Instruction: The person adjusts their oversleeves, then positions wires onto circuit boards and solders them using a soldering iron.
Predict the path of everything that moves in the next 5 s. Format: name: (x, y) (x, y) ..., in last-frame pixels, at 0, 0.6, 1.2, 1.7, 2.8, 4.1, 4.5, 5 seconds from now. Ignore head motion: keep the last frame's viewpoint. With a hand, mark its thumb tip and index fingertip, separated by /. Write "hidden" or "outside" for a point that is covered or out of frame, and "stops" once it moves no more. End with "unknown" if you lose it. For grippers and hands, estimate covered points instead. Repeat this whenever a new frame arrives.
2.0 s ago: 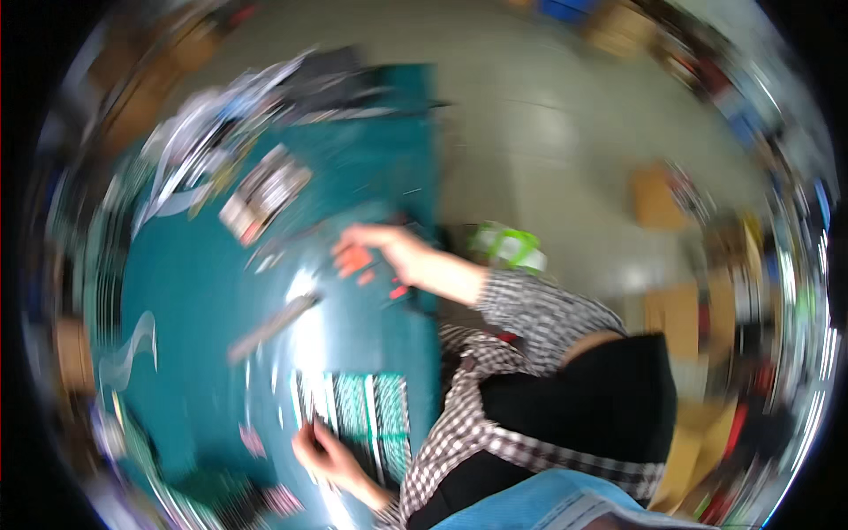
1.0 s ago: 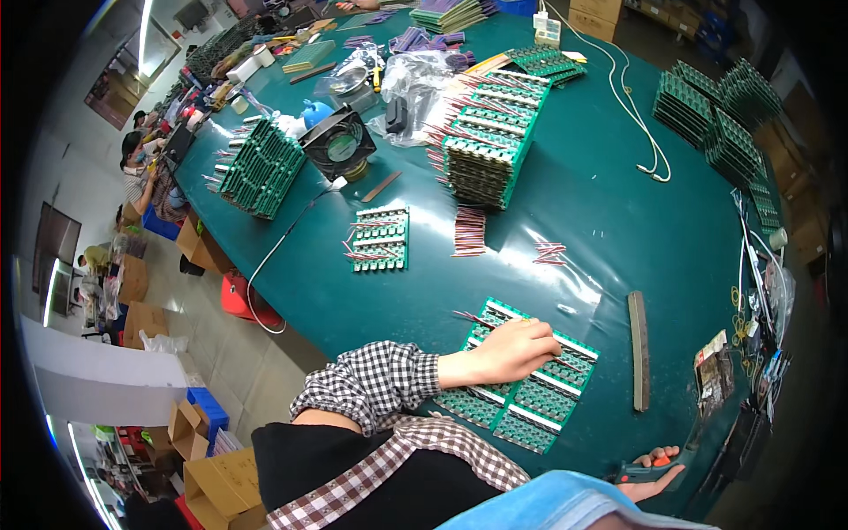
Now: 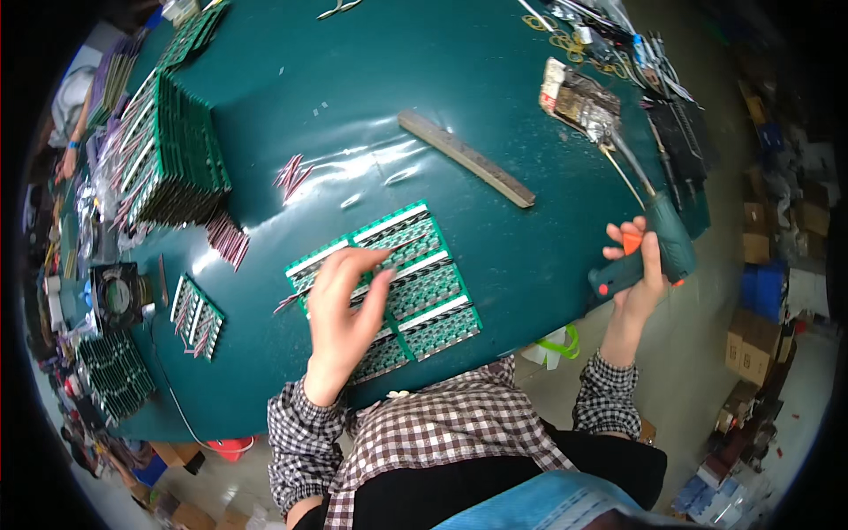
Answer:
green soldering gun with orange trigger: (662, 220) (572, 228) (627, 230) (574, 235) (572, 240) (585, 258) (570, 262) (569, 261)
left hand: (383, 276)/(379, 257) (395, 269)/(389, 251) (400, 256)/(399, 239) (402, 248)/(405, 239) (412, 246)/(410, 240) stops
right hand: (649, 234)/(640, 218) (588, 240)/(552, 246) (626, 253)/(602, 231) (587, 254)/(550, 247) (582, 262)/(549, 261) (591, 284)/(564, 270) (572, 292)/(553, 272) (571, 285)/(551, 272)

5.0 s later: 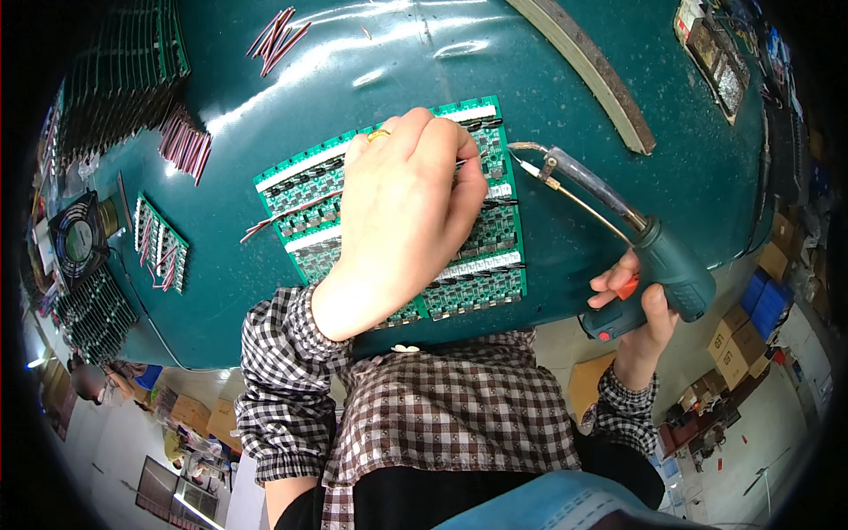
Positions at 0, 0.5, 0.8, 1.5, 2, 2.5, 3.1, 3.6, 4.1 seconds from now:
green soldering gun with orange trigger: (659, 246) (658, 246) (655, 248) (654, 250) (653, 251) (652, 250) (792, 327) (758, 259) (757, 253)
right hand: (656, 285)/(628, 245) (656, 287)/(626, 248) (650, 288)/(623, 251) (652, 291)/(625, 250) (642, 297)/(622, 253) (640, 297)/(620, 255) (767, 353)/(768, 295) (750, 278)/(733, 248) (755, 277)/(728, 245)

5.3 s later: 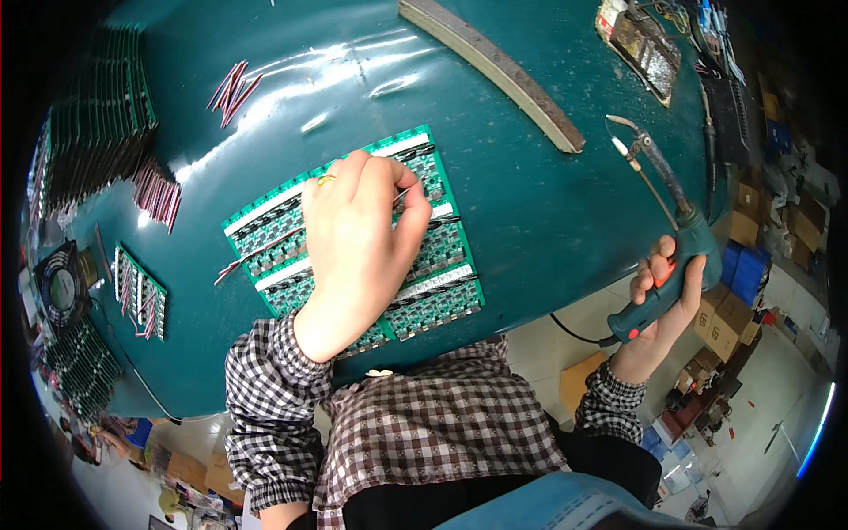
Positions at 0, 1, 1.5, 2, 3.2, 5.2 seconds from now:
green soldering gun with orange trigger: (693, 236) (606, 255) (608, 256) (599, 258) stops
right hand: (701, 257)/(667, 244) (591, 308)/(579, 262) (584, 310)/(575, 271) (575, 315)/(581, 254) (565, 317)/(584, 249) (578, 311)/(573, 259)

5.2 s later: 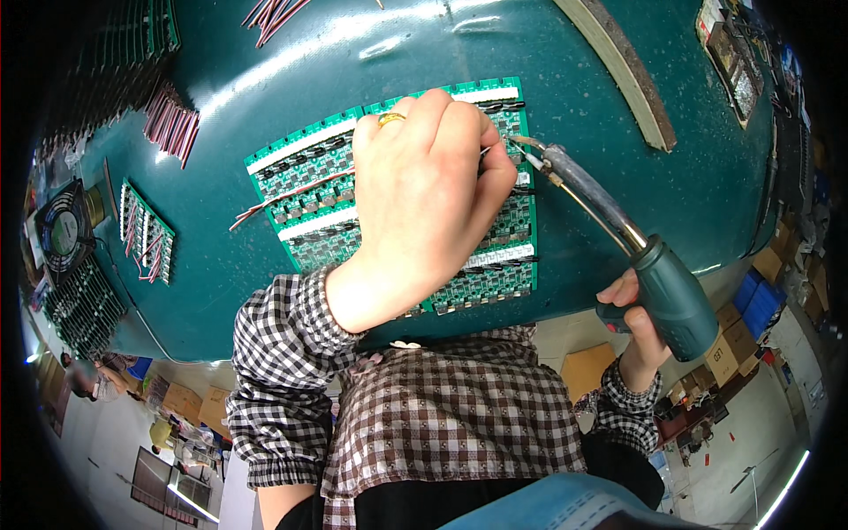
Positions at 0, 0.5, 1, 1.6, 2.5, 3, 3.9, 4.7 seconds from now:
green soldering gun with orange trigger: (659, 268) (657, 266) (670, 270) (697, 247) (706, 275) (717, 290) (710, 261) (705, 275)
green circuit board panel with white strips: (504, 212) (504, 212) (504, 212) (504, 212) (448, 274) (390, 291) (378, 283) (400, 276)
short red and white wire: hidden (485, 151) (482, 150) (476, 151) (420, 246) (359, 258) (348, 283) (370, 272)
right hand: (630, 316)/(632, 259) (627, 315)/(631, 258) (637, 320)/(634, 277) (694, 283)/(662, 243) (619, 330)/(677, 252) (598, 344)/(687, 263) (600, 302)/(684, 236) (599, 305)/(679, 251)

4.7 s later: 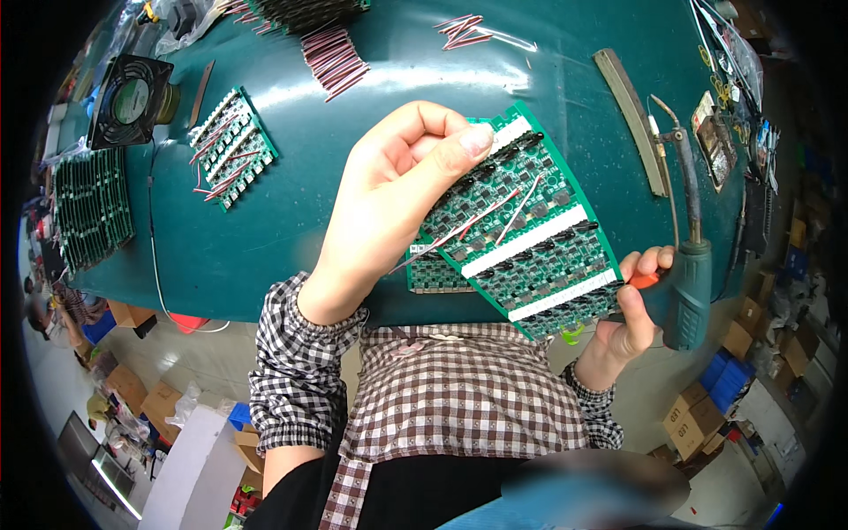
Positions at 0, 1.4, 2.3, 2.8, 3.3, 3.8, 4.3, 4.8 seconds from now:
green soldering gun with orange trigger: (693, 262) (678, 257) (640, 207) (637, 214) (652, 219) (661, 227) (677, 204) (683, 219)
green circuit board panel with white strips: (522, 228) (549, 200) stops
short red and white wire: (518, 211) hidden hidden hidden hidden hidden hidden (550, 161)
left hand: (480, 136)/(478, 141) (485, 293)/(507, 231) (490, 256)/(520, 214) (497, 259)/(526, 215) (515, 277)/(534, 222) (524, 298)/(536, 243) (487, 230)/(507, 184) (519, 162)/(519, 124)
right hand: (626, 290)/(675, 253) (663, 279)/(654, 251) (623, 228)/(616, 204) (620, 227)/(612, 208) (633, 242)/(628, 211) (645, 245)/(635, 220) (666, 231)/(653, 201) (675, 254)/(655, 221)

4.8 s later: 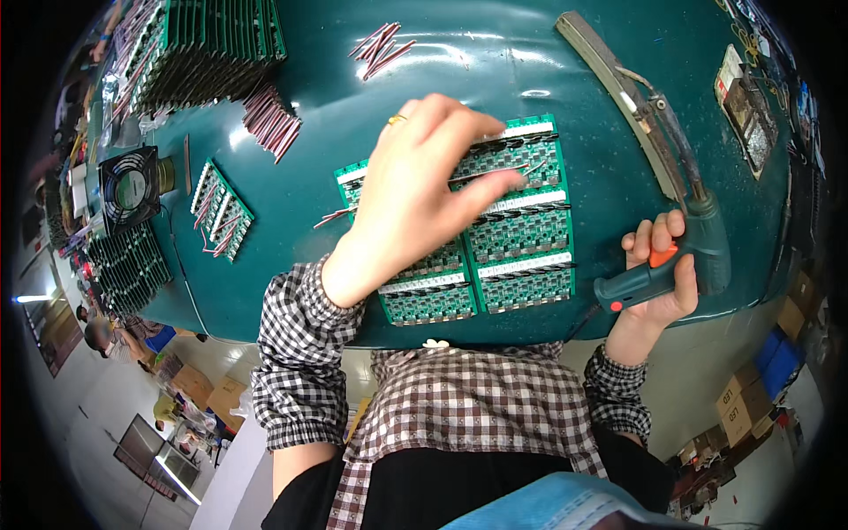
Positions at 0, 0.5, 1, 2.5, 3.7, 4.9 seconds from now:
green soldering gun with orange trigger: (704, 223) (699, 223) (701, 222) (712, 229) (718, 239) (704, 215)
short red and white wire: (529, 174) (529, 174) (519, 180) (538, 195) (534, 188) hidden
left hand: (495, 176)/(486, 135) (482, 194)/(482, 132) (474, 197)/(475, 127) (478, 206)/(506, 133) (454, 250)/(473, 214) (469, 300)/(488, 271)
right hand: (690, 267)/(670, 223) (688, 269)/(667, 229) (695, 271)/(676, 234) (703, 271)/(690, 237) (705, 277)/(694, 244) (698, 264)/(681, 231)

